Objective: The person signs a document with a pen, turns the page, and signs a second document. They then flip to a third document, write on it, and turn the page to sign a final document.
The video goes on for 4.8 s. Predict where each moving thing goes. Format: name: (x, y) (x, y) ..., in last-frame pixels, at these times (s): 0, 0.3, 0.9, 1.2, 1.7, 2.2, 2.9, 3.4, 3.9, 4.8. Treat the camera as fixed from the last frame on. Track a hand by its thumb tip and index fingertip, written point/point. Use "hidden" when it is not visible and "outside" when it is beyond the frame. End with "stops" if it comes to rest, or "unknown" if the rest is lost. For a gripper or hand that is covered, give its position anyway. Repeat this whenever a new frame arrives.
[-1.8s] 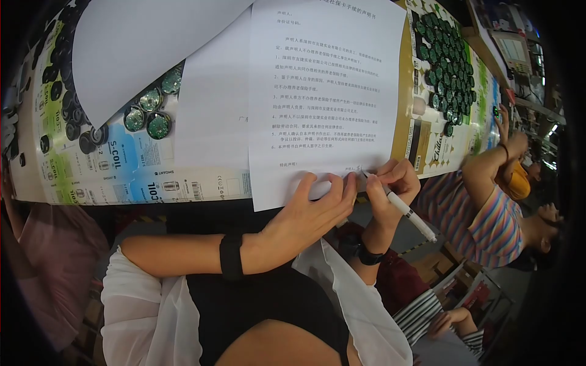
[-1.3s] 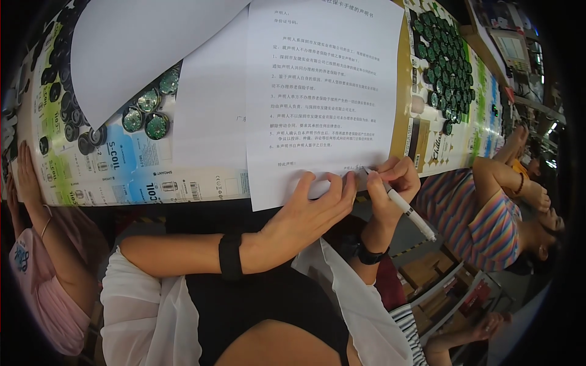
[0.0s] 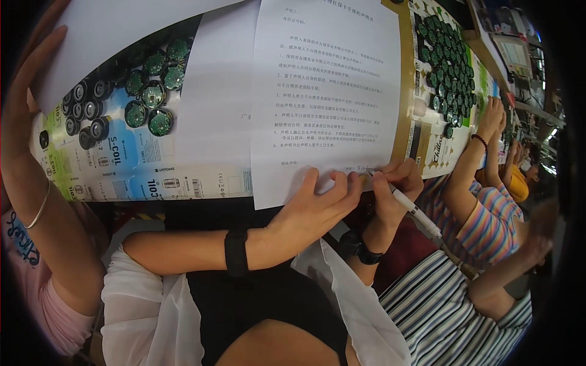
stapled paper document: (325, 94) (324, 93) (327, 93) (325, 93) (326, 74) (333, 76) (341, 75) (343, 74) (342, 73) hidden
left hand: (322, 206)/(347, 184) (324, 206)/(347, 182) (323, 207)/(346, 184) (320, 206)/(344, 183) (327, 195)/(347, 173) (324, 198)/(334, 184) stops
right hand: (375, 170)/(391, 181) (376, 174)/(394, 181) (374, 171)/(392, 177) (376, 171)/(393, 179) (377, 168)/(394, 176) (361, 165)/(380, 173) (361, 165)/(379, 173) (364, 162)/(383, 171) unknown

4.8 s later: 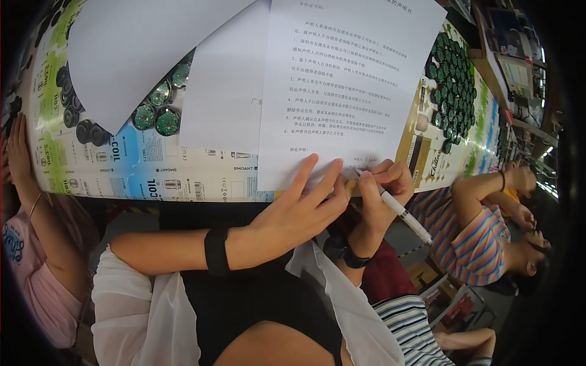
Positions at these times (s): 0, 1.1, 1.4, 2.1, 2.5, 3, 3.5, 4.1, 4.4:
white pen: (394, 204) (426, 203) (431, 180) (419, 90) (402, 76) (403, 117) (459, 293) (400, 168) (414, 172)
stapled paper document: hidden (335, 83) (329, 79) (337, 116) (347, 108) (349, 102) (387, 175) (352, 164) (345, 166)
right hand: (362, 171)/(379, 182) (421, 160)/(420, 158) (428, 126)/(432, 113) (414, 34)/(382, 24) (395, 26)/(373, 19) (405, 54)/(390, 39) (497, 247)/(516, 202) (412, 123)/(393, 102) (423, 138)/(401, 117)

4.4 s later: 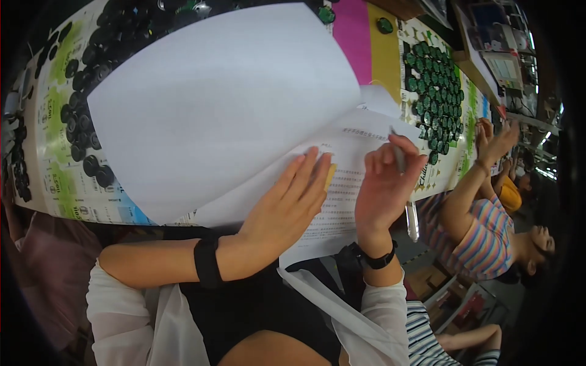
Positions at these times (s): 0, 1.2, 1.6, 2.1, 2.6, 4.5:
white pen: (406, 188) (380, 188) (383, 187) (382, 184) (386, 185) (390, 185)
left hand: (313, 205)/(322, 169) (320, 211)/(320, 191) (321, 210)/(321, 189) stops
right hand: (412, 155)/(390, 136) (347, 163)/(369, 169) (350, 161)/(371, 168) (350, 159)/(371, 168) (351, 159)/(371, 167) (355, 159)/(376, 166)

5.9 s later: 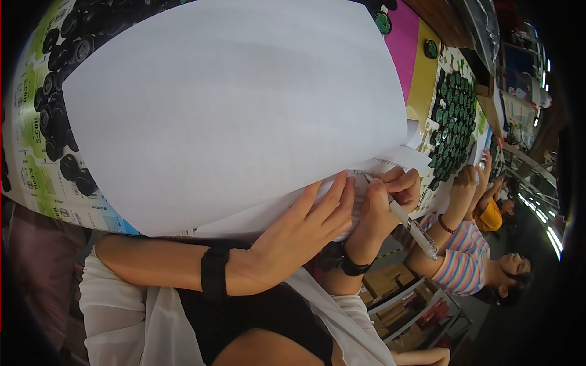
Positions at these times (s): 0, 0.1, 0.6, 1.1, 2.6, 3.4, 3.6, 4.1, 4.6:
left hand: (317, 236)/(333, 202) (317, 235)/(332, 202) (320, 226)/(332, 205) (319, 225)/(327, 205) (317, 226)/(327, 205) (321, 226)/(326, 206) stops

